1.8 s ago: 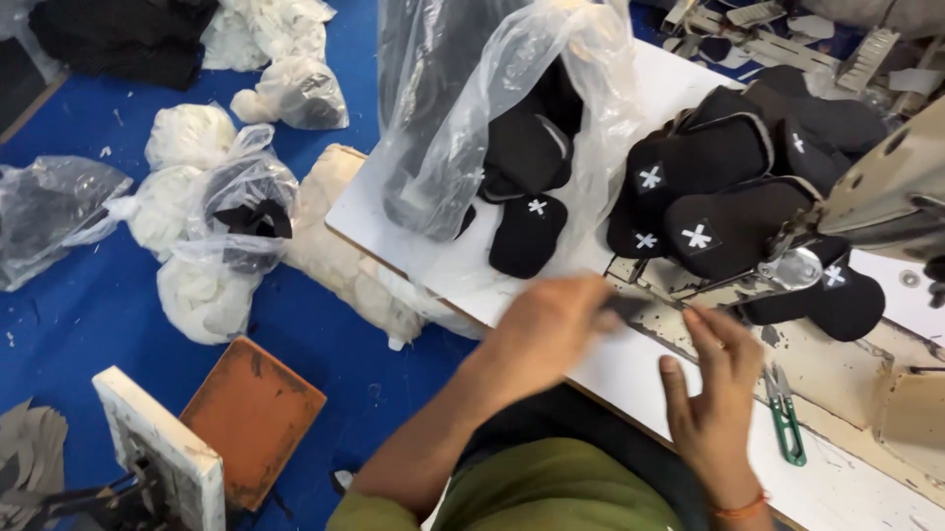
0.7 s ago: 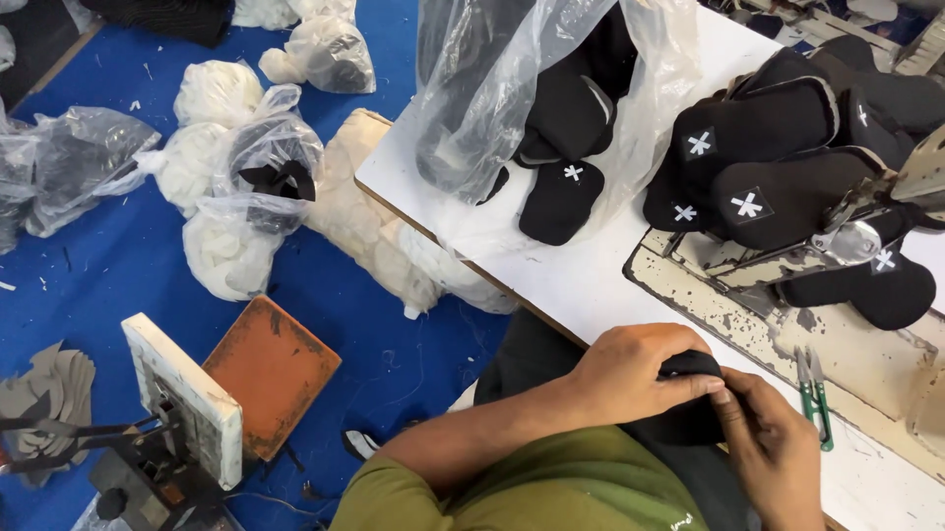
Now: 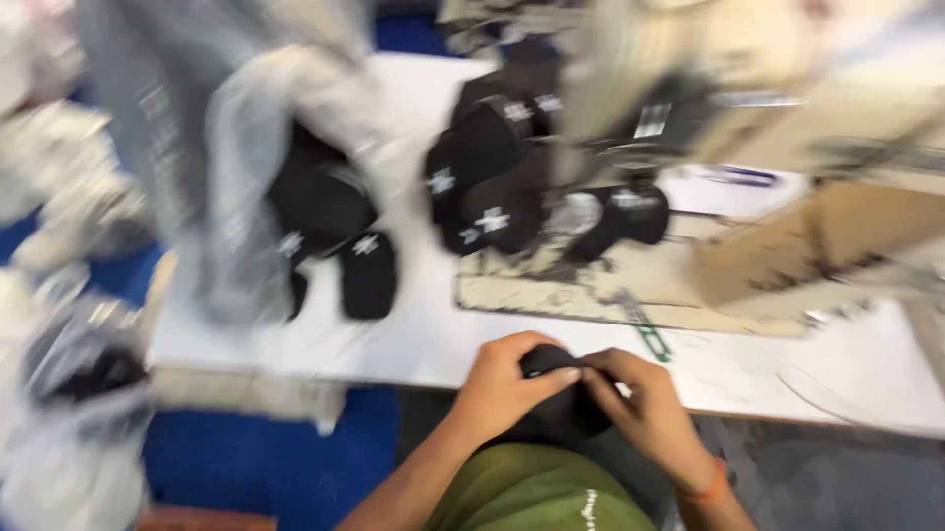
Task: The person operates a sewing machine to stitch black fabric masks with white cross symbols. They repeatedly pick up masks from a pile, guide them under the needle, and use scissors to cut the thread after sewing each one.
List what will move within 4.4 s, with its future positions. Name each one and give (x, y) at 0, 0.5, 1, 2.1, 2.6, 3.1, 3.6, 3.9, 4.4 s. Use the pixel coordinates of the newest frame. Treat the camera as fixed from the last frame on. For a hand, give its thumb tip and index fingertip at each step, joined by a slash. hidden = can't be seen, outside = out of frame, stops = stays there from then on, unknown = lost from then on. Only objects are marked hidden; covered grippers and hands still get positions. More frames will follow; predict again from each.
black fabric mask with white cross: (561, 389) (561, 326) (532, 253) (526, 220) (542, 208) (527, 215) (525, 211) (537, 188) (512, 225)
left hand: (575, 378)/(566, 359) (566, 294)/(558, 281) (545, 211)/(544, 189) (559, 248)/(552, 233) (562, 254)/(557, 263) (558, 253)/(554, 265) (550, 256)/(544, 266) (552, 230)/(546, 231) (553, 238)/(561, 257)
right hand: (588, 377)/(585, 365) (581, 308)/(589, 306) (554, 244)/(578, 241) unknown

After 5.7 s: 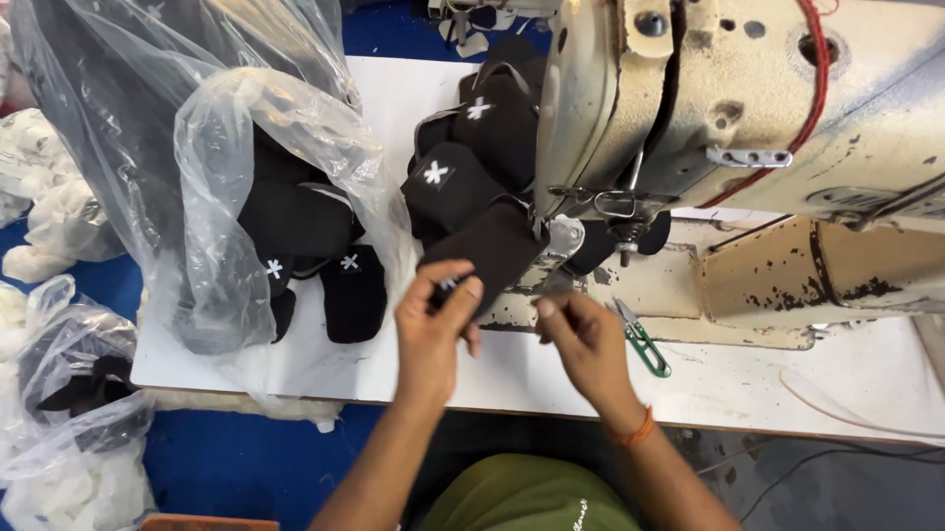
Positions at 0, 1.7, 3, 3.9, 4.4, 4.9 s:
black fabric mask with white cross: (484, 257) (486, 228) (446, 149) stops
black fabric mask with white cross: (353, 295) (353, 295) (496, 375) (510, 395) (521, 280) (481, 251)
left hand: (473, 286)/(458, 261) (484, 215)/(463, 172) (499, 395)/(487, 359) (530, 376)/(524, 350) (534, 237)/(531, 229) (479, 270)/(471, 248)
right hand: (540, 306)/(536, 314) (867, 288)/(935, 286) (533, 360)/(523, 346) (547, 372)/(549, 361) (539, 264)/(556, 274) (504, 289)/(527, 291)

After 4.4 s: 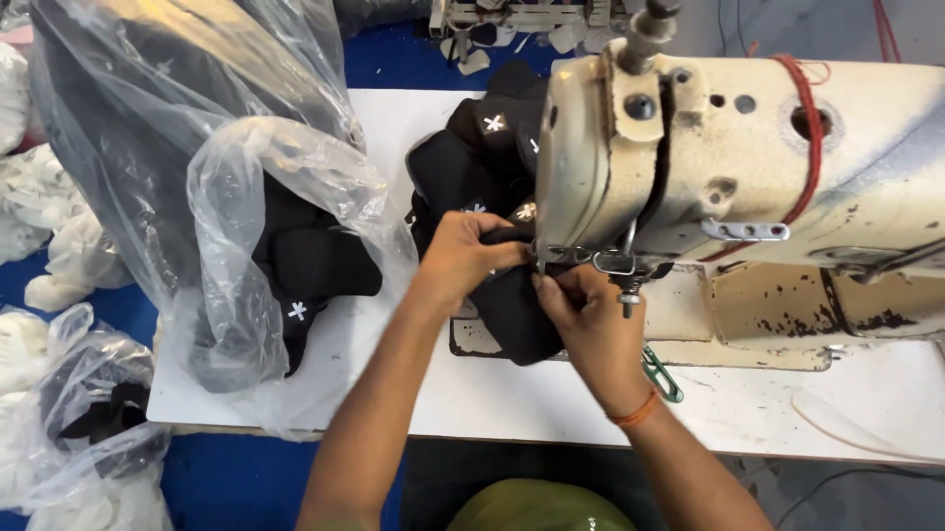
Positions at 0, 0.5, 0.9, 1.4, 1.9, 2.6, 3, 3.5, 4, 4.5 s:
black fabric mask with white cross: (517, 302) (484, 272) (490, 283) (476, 273) (479, 271) (481, 262) (486, 265) (481, 259) (492, 233) (473, 264)
left hand: (530, 252)/(526, 244) (475, 286)/(466, 264) (482, 292)/(470, 268) (502, 295)/(490, 277) (509, 293)/(495, 277) (507, 289)/(509, 305) (507, 289)/(507, 299) (512, 292)/(510, 307) (511, 264)/(506, 256) (518, 269)/(528, 285)
right hand: (536, 280)/(554, 289) (500, 309)/(525, 309) (504, 319)/(516, 317) (810, 283)/(835, 295) (841, 317)/(894, 301) (527, 306)/(513, 303) (525, 309)/(512, 302) (529, 314)/(519, 319) (533, 277)/(535, 291) (537, 276)/(535, 287)

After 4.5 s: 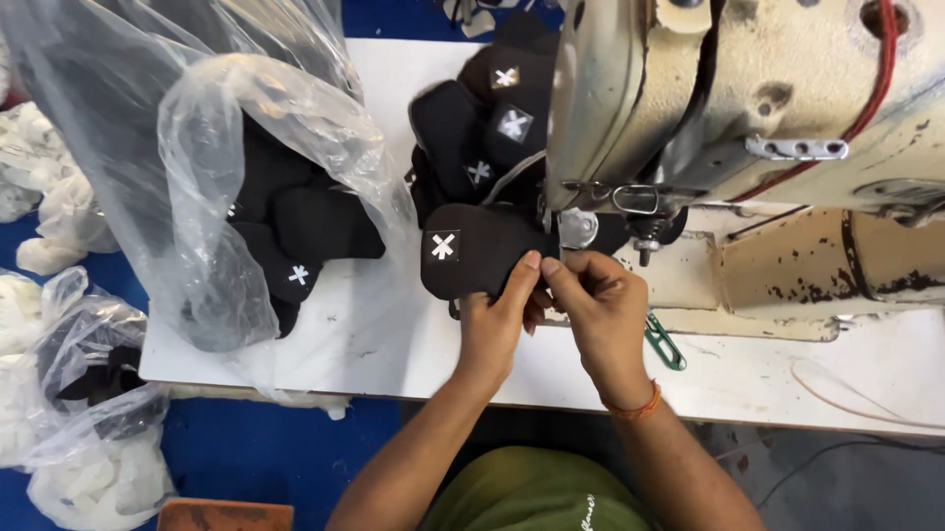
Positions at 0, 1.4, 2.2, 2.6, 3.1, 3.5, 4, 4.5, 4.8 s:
black fabric mask with white cross: (484, 254) (483, 232) (499, 258) (484, 238) (483, 248) stops
black fabric mask with white cross: (286, 267) (286, 267) (286, 267) (286, 267) (274, 267) (265, 267) (255, 267) (523, 398) (553, 378)
left hand: (532, 257)/(541, 274) (460, 254)/(457, 239) (525, 315)/(521, 309) (520, 296)/(515, 287) (432, 211)/(413, 182) unknown
right hand: (552, 265)/(549, 277) (550, 271)/(548, 287) (557, 267)/(556, 280) (892, 295)/outside (588, 364)/(598, 355) (519, 402)/(533, 400) (530, 392)/(534, 382) (554, 431)/(571, 397) (607, 402)/(600, 381)

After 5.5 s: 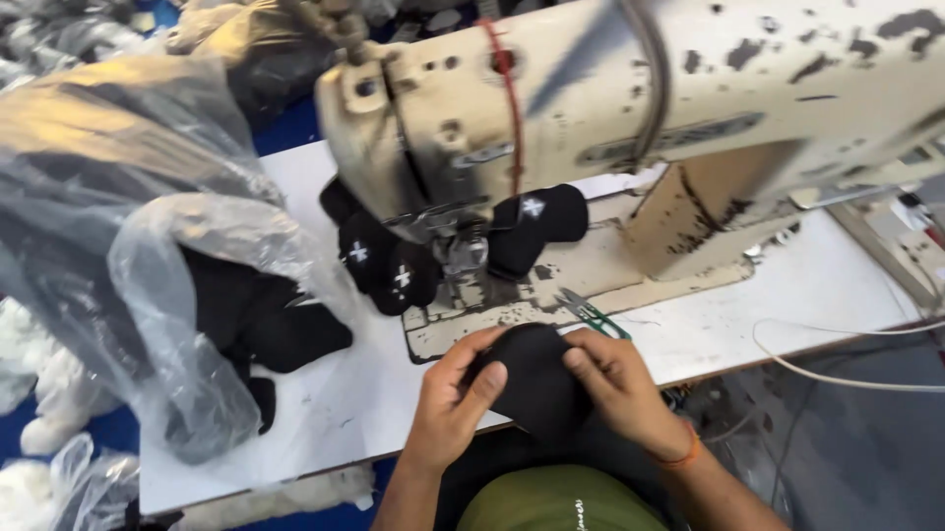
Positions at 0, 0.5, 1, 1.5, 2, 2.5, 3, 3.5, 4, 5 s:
black fabric mask with white cross: (534, 378) (476, 389) (441, 327) (408, 294) (390, 272) (391, 268) (386, 281) (388, 271) (386, 271) (366, 269)
left hand: (503, 374)/(508, 336) (512, 370)/(501, 348) (466, 307)/(466, 296) (435, 241)/(424, 222) (453, 287)/(442, 274) (453, 291)/(436, 270) (416, 244)/(415, 235) (450, 295)/(451, 302) (450, 297)/(451, 300) (434, 275)/(437, 274)
right hand: (563, 355)/(552, 355) (551, 348)/(520, 342) (490, 316)/(492, 308) (455, 285)/(481, 274) (490, 305)/(501, 292) (737, 224)/(798, 211) (493, 308)/(493, 295) (473, 302)/(470, 289) (477, 295)/(474, 306) (476, 270)/(480, 287)

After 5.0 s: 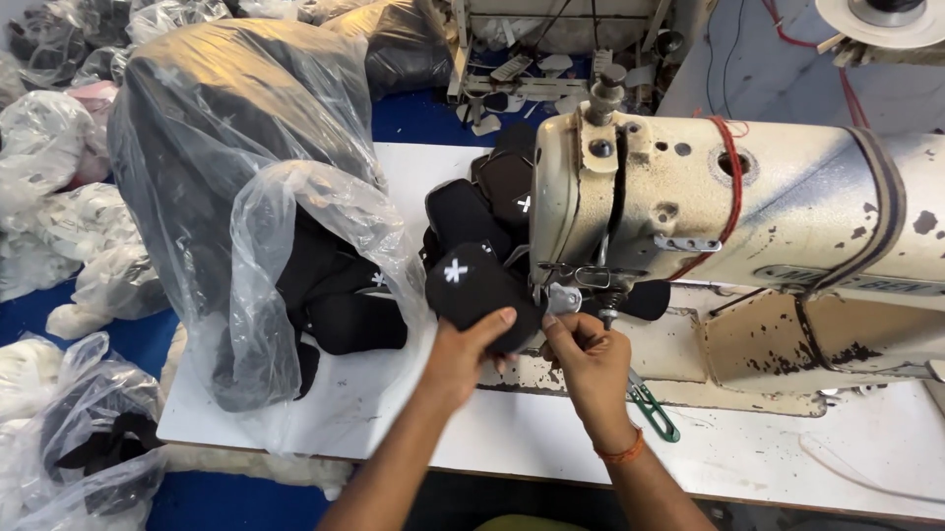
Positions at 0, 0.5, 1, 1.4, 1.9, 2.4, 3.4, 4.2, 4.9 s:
black fabric mask with white cross: (481, 298) (488, 307) (484, 309) (477, 299) (472, 301) (487, 302) (520, 358) (520, 363) (518, 351)
pile of black fabric masks: (495, 199) (495, 199) (495, 199) (495, 199) (495, 199) (495, 199) (491, 221) (471, 231) (465, 191)
left hand: (510, 311)/(509, 309) (523, 320)/(520, 323) (529, 325)/(528, 338) (525, 302)/(534, 325) (520, 298)/(526, 322) (475, 303)/(462, 288) (517, 284)/(511, 267) (496, 269)/(514, 249) (496, 281)/(492, 248)
right hand: (550, 320)/(548, 337) (541, 343)/(533, 347) (539, 339)/(537, 352) (545, 319)/(545, 345) unknown

